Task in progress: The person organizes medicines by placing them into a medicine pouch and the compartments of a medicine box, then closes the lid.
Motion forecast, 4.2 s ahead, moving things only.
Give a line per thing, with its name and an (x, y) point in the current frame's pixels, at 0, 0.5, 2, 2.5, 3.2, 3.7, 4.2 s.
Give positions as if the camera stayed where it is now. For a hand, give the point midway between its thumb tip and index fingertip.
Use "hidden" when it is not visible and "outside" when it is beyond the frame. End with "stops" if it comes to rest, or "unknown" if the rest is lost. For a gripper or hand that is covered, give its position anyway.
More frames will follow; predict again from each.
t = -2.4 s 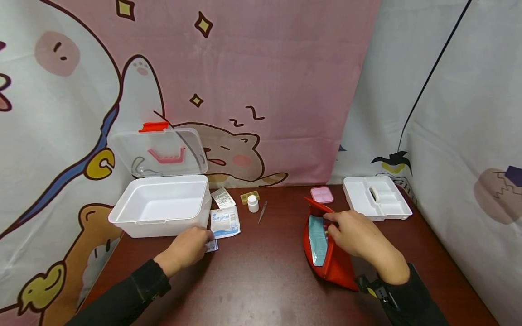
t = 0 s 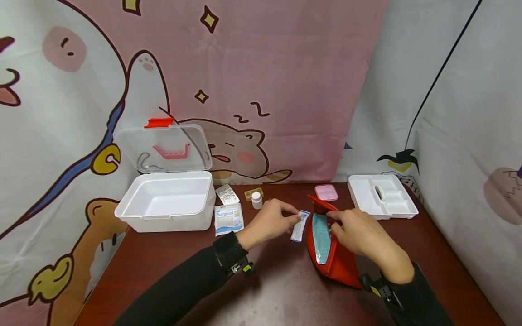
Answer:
small blue-white sachet: (299, 226) (317, 228) (322, 237) (323, 235) (325, 240) stops
left hand: (304, 219) (321, 222) (322, 234) (323, 237) (321, 237) (325, 239) (309, 222)

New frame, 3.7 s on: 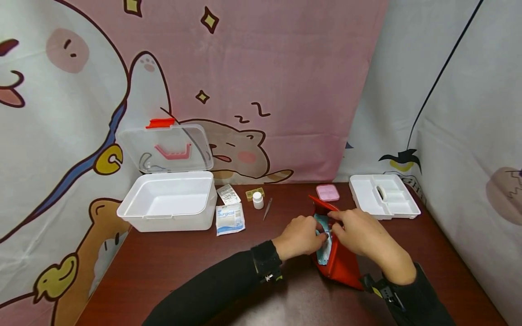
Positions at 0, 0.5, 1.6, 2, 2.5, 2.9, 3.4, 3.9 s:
white gauze packet: (230, 218) (230, 218) (236, 222) (237, 224) (237, 223) (238, 224) (236, 212) (234, 198)
left hand: (326, 239) (310, 222) (242, 212) (244, 215) (243, 215) (241, 211) (236, 208) (236, 193)

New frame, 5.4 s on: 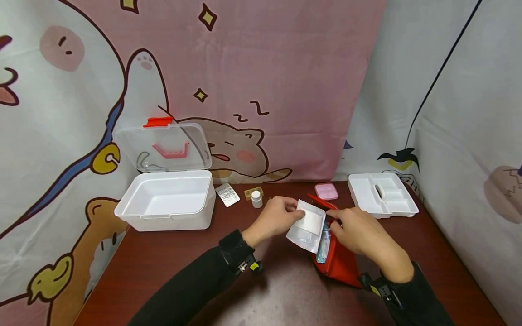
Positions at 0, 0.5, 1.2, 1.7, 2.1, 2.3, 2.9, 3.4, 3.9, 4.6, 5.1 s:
white gauze packet: (307, 226) (318, 227) (324, 234) (326, 238) stops
left hand: (307, 212) (318, 214) (329, 225) (331, 229) (328, 234) (325, 236) (305, 229) (273, 216) (245, 195) (239, 188) (237, 190)

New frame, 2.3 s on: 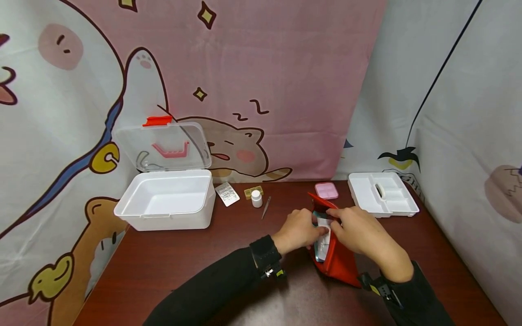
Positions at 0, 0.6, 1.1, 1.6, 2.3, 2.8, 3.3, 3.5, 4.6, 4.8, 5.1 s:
blister pack of red-yellow capsules: (228, 194) (228, 194) (228, 194) hidden hidden hidden hidden hidden (235, 177) (237, 173) (242, 171)
left hand: (325, 235) (305, 228) (273, 216) (245, 195) (239, 188) (237, 189) (236, 189) (236, 190) (235, 185) (237, 180) (243, 177)

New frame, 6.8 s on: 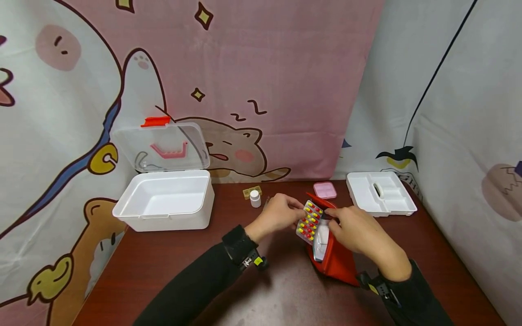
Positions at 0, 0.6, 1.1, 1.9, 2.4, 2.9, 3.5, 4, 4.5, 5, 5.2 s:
blister pack of red-yellow capsules: (310, 222) (320, 221) (323, 224) (323, 232) stops
metal tweezers: (268, 199) (268, 199) (268, 199) (268, 199) (268, 199) hidden hidden hidden (274, 202) (277, 207) (281, 204)
left hand: (309, 213) (320, 215) (326, 217) (327, 219) (315, 213) (283, 194) (271, 208) (270, 210) (271, 210) (274, 213) (278, 213)

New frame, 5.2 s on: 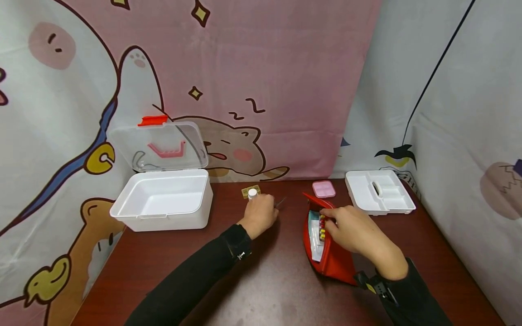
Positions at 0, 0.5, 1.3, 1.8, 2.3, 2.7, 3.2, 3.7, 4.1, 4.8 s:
metal tweezers: (280, 204) (303, 213) hidden hidden hidden hidden hidden hidden hidden hidden
left hand: (277, 212) (302, 223) (327, 234) (328, 236) (318, 221) (306, 221) (307, 227) (306, 240) (308, 244) (315, 232)
right hand: (325, 218) (326, 218) (327, 219) (327, 218) (327, 218) (326, 218) (327, 219) (330, 217) (330, 218) (337, 210)

